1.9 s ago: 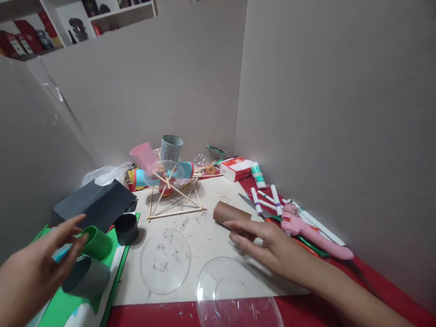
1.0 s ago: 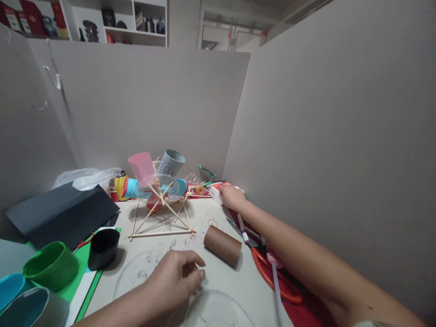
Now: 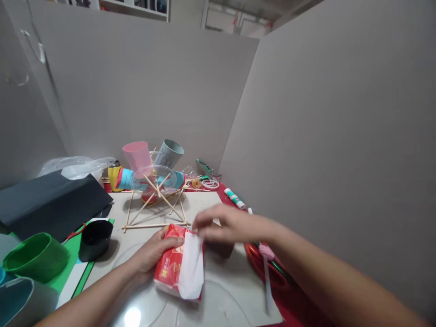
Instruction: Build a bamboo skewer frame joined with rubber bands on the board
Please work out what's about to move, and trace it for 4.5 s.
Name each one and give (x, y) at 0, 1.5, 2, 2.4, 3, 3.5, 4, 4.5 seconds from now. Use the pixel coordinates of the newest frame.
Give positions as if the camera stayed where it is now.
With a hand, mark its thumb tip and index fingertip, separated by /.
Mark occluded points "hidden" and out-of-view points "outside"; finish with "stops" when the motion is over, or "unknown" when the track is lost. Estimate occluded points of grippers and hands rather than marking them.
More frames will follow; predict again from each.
left hand: (184, 241)/(182, 234) (175, 225)/(169, 238) (172, 213)/(169, 211) (177, 203)/(179, 206) stops
right hand: (199, 235)/(192, 239) (181, 191)/(181, 183) (182, 189)/(183, 183) (184, 189)/(182, 182) (179, 188)/(180, 184) (190, 190)/(188, 177) (176, 187)/(179, 189) (211, 181)/(210, 180)

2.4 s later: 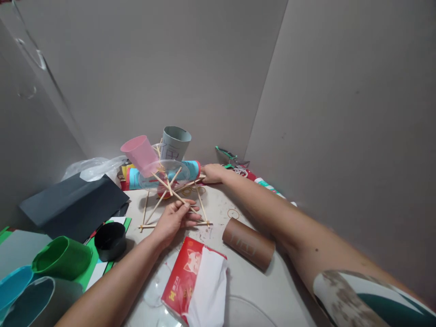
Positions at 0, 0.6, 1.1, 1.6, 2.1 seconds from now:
right hand: (201, 182)/(199, 175) (196, 181)/(197, 177) (209, 183)/(206, 169) (193, 181)/(196, 182) (234, 171)/(234, 169)

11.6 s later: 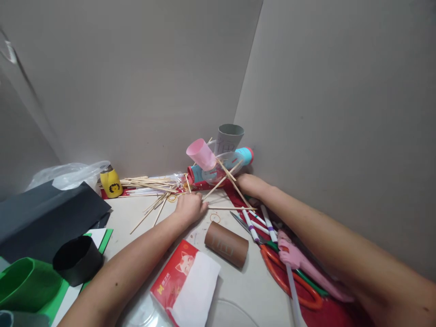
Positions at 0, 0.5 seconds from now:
left hand: (207, 204)/(199, 202) (191, 200)/(186, 204)
right hand: (236, 186)/(232, 186) (253, 211)/(253, 215)

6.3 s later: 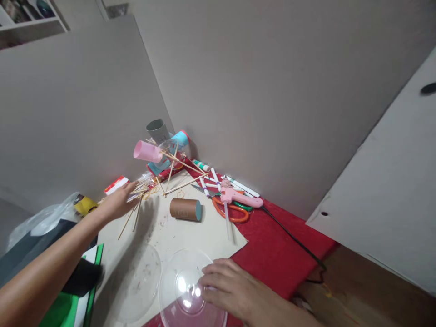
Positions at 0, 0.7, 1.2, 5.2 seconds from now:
large clear plastic lid: (192, 291) (190, 318) (182, 314) (169, 259)
left hand: (139, 200)/(139, 183) (165, 271)/(167, 261) (157, 271)/(164, 268) (96, 180)/(100, 179)
right hand: outside/(198, 301) outside/(207, 323) outside unknown

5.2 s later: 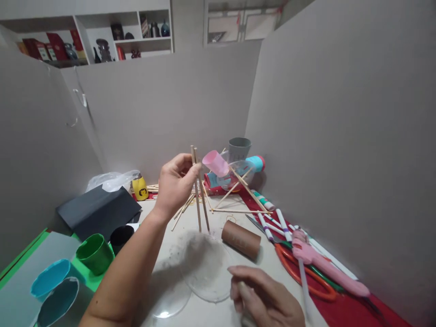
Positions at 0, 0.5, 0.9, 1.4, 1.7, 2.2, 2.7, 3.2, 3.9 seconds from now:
bamboo skewer: (196, 189) (232, 286) (215, 270) (219, 282) (224, 303) (215, 286) (213, 303) (205, 290) (209, 303)
bamboo skewer: (202, 191) (243, 291) (258, 285) (266, 269) (250, 264) (244, 259) (241, 268) (257, 271) (244, 268)
left hand: (201, 165)/(201, 166) (239, 222)/(232, 222) (229, 230)/(224, 227) (242, 255)/(234, 242) (248, 274)/(233, 244) (230, 269)/(225, 277) (224, 257)/(220, 266) (214, 254)/(219, 258) (229, 272)/(225, 275)

